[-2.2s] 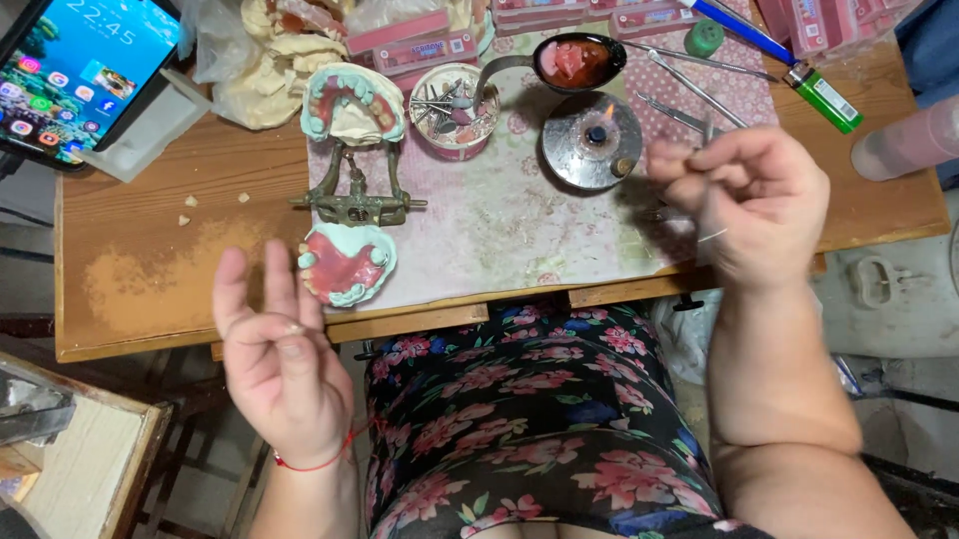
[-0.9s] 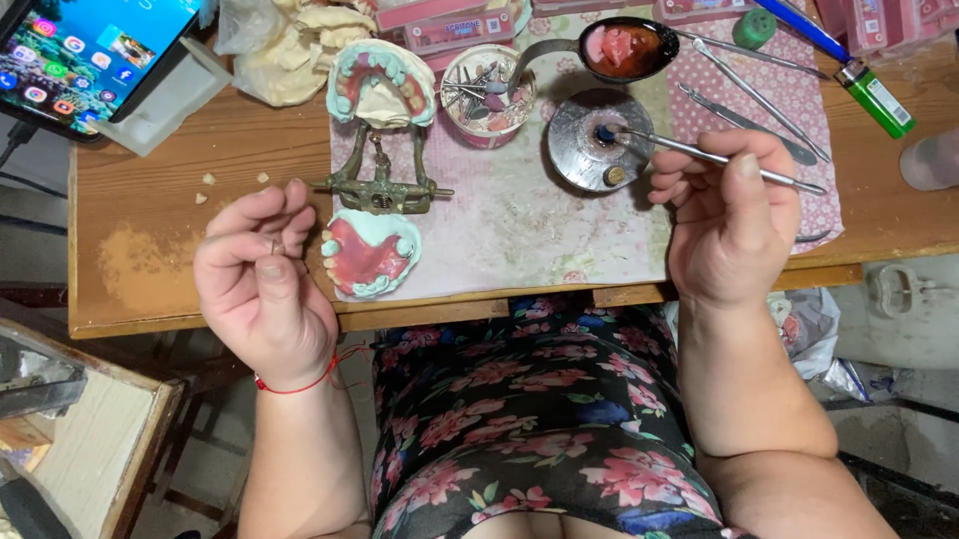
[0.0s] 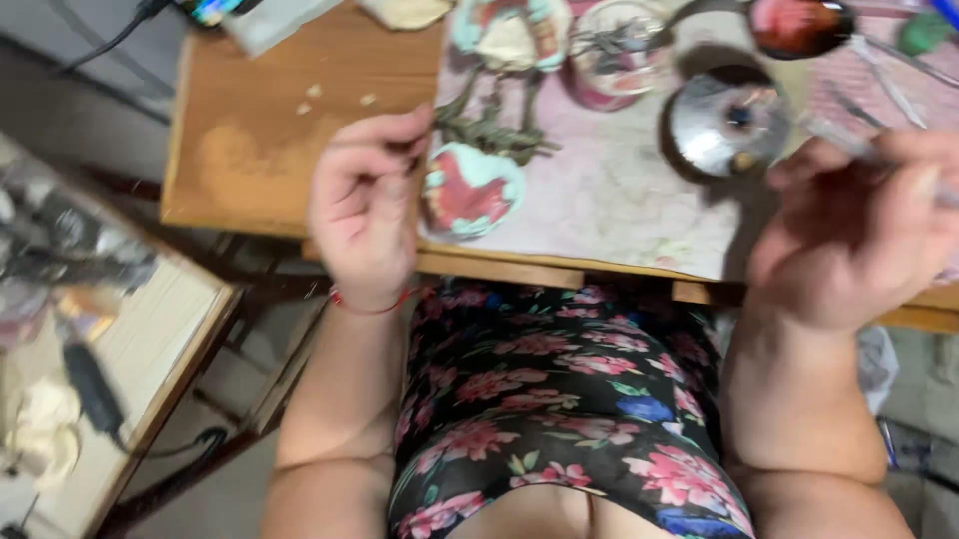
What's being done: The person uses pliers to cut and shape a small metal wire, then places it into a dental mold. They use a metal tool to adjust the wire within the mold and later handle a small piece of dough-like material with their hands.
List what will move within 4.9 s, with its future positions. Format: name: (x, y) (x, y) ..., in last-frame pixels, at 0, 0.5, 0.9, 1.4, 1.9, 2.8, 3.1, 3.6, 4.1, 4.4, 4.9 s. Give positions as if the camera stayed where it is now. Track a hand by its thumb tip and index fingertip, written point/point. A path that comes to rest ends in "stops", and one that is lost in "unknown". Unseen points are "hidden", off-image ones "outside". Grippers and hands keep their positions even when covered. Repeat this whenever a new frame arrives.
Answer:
metal wax spatula: (884, 162) (583, 262) (582, 272) (595, 273) (957, 109) (572, 268) (574, 268) (579, 275) (585, 277) (570, 271) (576, 286)
left hand: (392, 174)/(393, 169) (403, 182)/(401, 173) (406, 180)/(404, 171) (406, 176)/(405, 169) (402, 181)/(398, 173) (413, 174)/(411, 172) stops
right hand: (873, 165)/(896, 155) (593, 274)/(573, 257) (587, 279)/(565, 267) (611, 279)/(584, 270) outside (567, 291)/(547, 268) (566, 293)/(547, 270) (569, 293)/(550, 279) (575, 295)/(557, 278) (562, 293)/(544, 274) (572, 297)/(552, 290)

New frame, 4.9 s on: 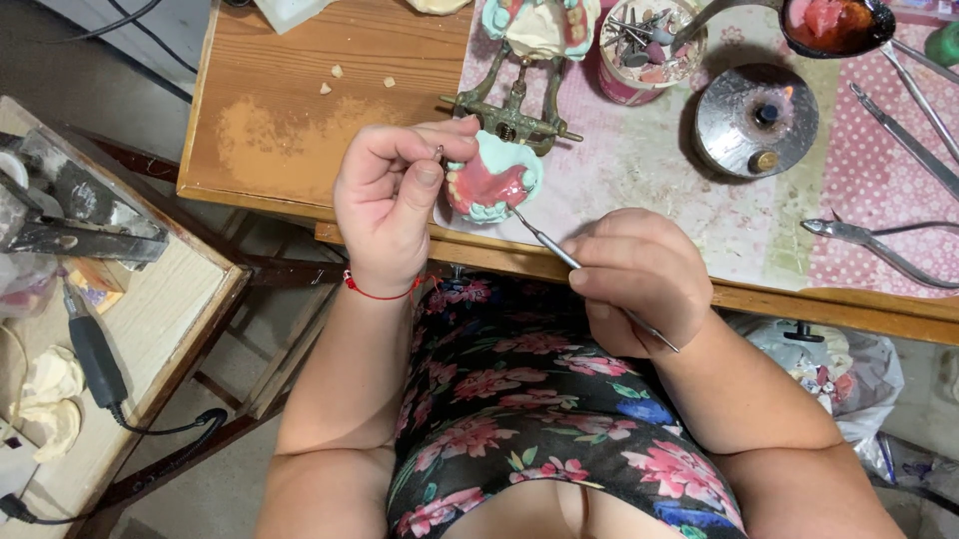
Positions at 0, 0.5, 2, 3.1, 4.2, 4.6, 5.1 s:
metal wax spatula: (593, 279) outside (591, 271) (592, 276) (919, 178) outside outside
small bent wire clasp: (437, 151) (431, 155) (438, 151) (438, 153) (438, 160) (493, 197) (487, 194)
left hand: (433, 160)/(432, 161) (424, 166)/(423, 158) (432, 159)/(431, 160) (431, 159)/(429, 160) (424, 167)/(419, 161) (484, 204)/(471, 201) (464, 185)/(457, 181)
right hand: (589, 289)/(568, 282) outside (587, 295)/(568, 273) (591, 301)/(571, 281) (951, 163)/(919, 163) outside (950, 222)/outside

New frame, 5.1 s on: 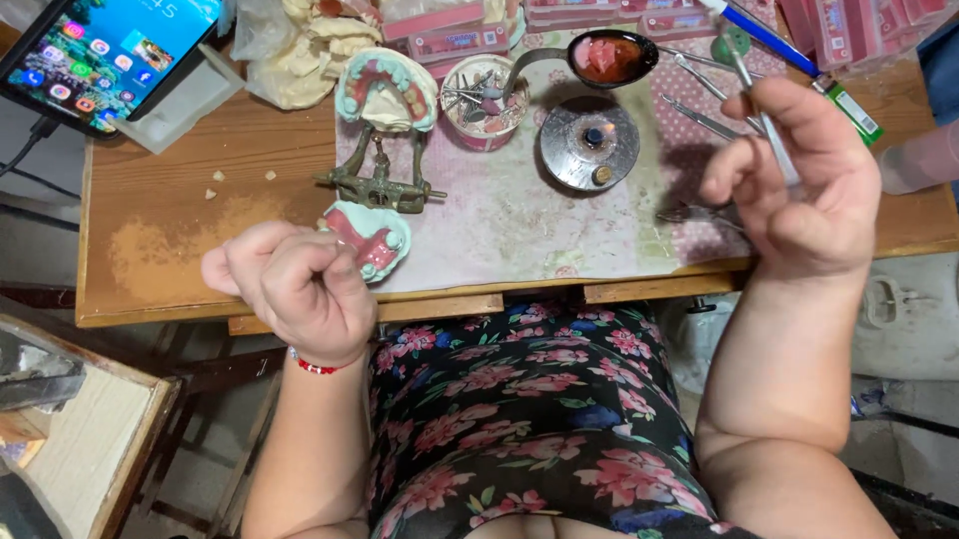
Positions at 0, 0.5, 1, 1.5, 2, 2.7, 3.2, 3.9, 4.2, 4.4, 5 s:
metal wax spatula: (761, 112) (699, 152) (676, 158) stops
small bent wire clasp: (357, 256) (350, 255) (379, 289) (383, 262) (356, 264) (344, 262) (349, 258) (347, 260) (346, 259) (343, 257) (355, 258)
left hand: (332, 254)/(330, 250) (343, 255)/(340, 252) (373, 295)/(372, 300) (351, 296)/(324, 297) (350, 272)/(331, 252) (346, 266)/(325, 261) (345, 264)/(331, 265) (349, 262)/(326, 246) (351, 267)/(333, 254) (344, 265)/(329, 257) (341, 266)/(331, 261)
right hand: (756, 188)/(761, 100) (693, 147)/(699, 142) (401, 284)/(401, 278) (389, 262)/(396, 268) (366, 259)/(380, 259) (408, 232)/(412, 224) (414, 244)/(416, 236) (414, 247)/(416, 239) (412, 249)/(414, 242) (409, 253)/(407, 243) (387, 246)/(369, 250)

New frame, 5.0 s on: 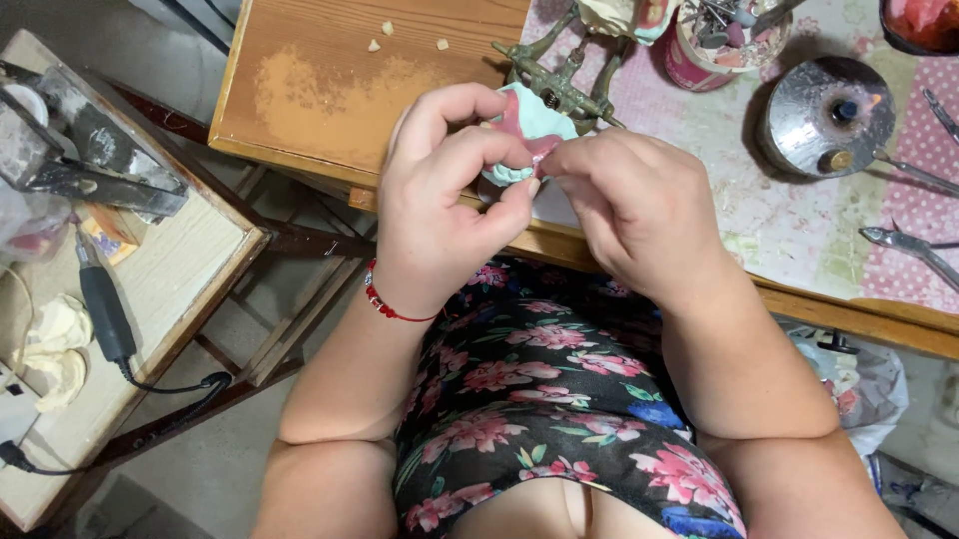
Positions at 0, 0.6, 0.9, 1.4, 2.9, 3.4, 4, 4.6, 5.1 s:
hinged articulator with dental molds: (563, 78) (559, 78) (560, 77) (568, 79) (478, 112) (491, 111) (587, 169) (597, 165) (601, 124)
left hand: (521, 173)/(521, 164) (517, 173)/(520, 160) (522, 169)/(521, 160) (527, 171)/(524, 154) (441, 140)/(348, 39) (485, 65)/outside (589, 130)/(673, 62) (598, 117)/(686, 64) (557, 95)/outside
right hand: (572, 168)/(554, 166) (561, 160)/(543, 159) (613, 149)/(603, 148) (626, 147)/(648, 133) (600, 184)/(666, 28) (559, 251)/(664, 35) (575, 274)/(642, 54) (577, 270)/(657, 54) (563, 219)/(677, 19)

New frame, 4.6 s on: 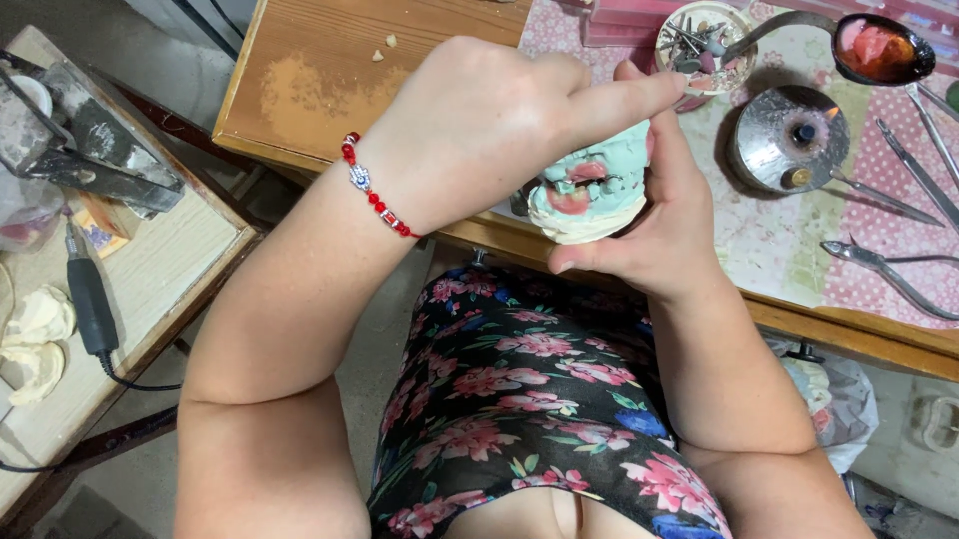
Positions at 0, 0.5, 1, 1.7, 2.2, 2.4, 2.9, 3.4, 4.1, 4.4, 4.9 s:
hinged articulator with dental molds: (584, 174) (589, 137) (584, 114) stops
small beige artificial tooth: (376, 55) (376, 55) (376, 55) (378, 54) (498, 203) (566, 288) (605, 308) (613, 321) (609, 313) (617, 302) (609, 309)
left hand: (586, 127)/(665, 82) (549, 109)/(630, 12) (560, 102)/(555, 3) (382, 62)/(384, 43) (493, 226)/(482, 220) (562, 296)/(553, 278) (593, 304)/(604, 301) (603, 314)/(620, 306) (612, 314)/(610, 308) (611, 314)/(616, 300) (603, 314)/(606, 296)
right hand: (565, 267)/(640, 75) (553, 219)/(657, 43) (550, 207)/(652, 52) (651, 225)/(716, 78) (620, 291)/(616, 268) (576, 297)/(542, 275) (608, 309)/(587, 312) (608, 307)/(604, 312) (613, 311)/(603, 313) (617, 300)/(607, 305) (613, 311)/(605, 312)

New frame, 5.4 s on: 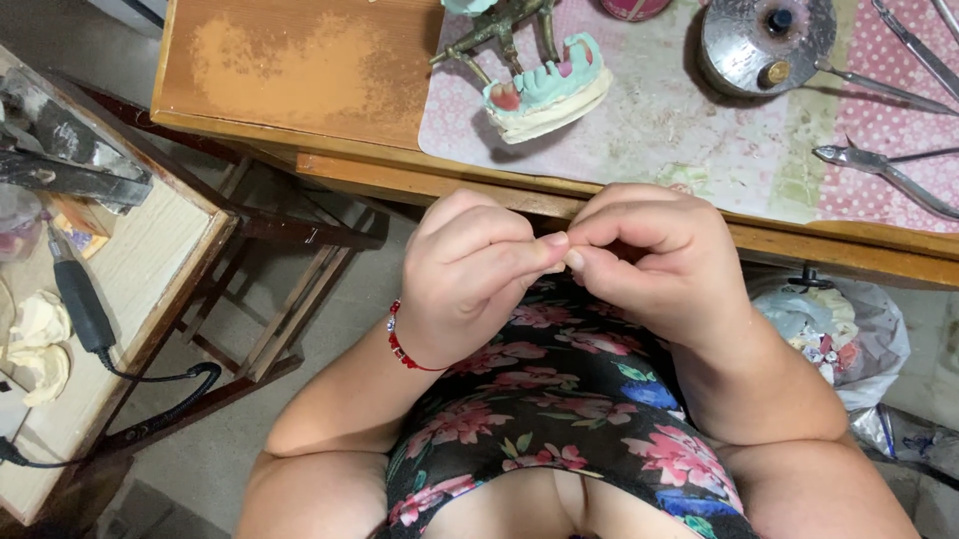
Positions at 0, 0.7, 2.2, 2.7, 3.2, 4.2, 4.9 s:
small beige artificial tooth: (563, 258) (563, 249) (545, 252) (474, 259) (460, 267) (292, 411) hidden
left hand: (554, 252)/(564, 248) (559, 256)/(558, 242) (546, 254)/(552, 236) (476, 263)/(484, 252) (465, 270)/(464, 260) (289, 413)/(285, 407) (101, 365)/(102, 361)

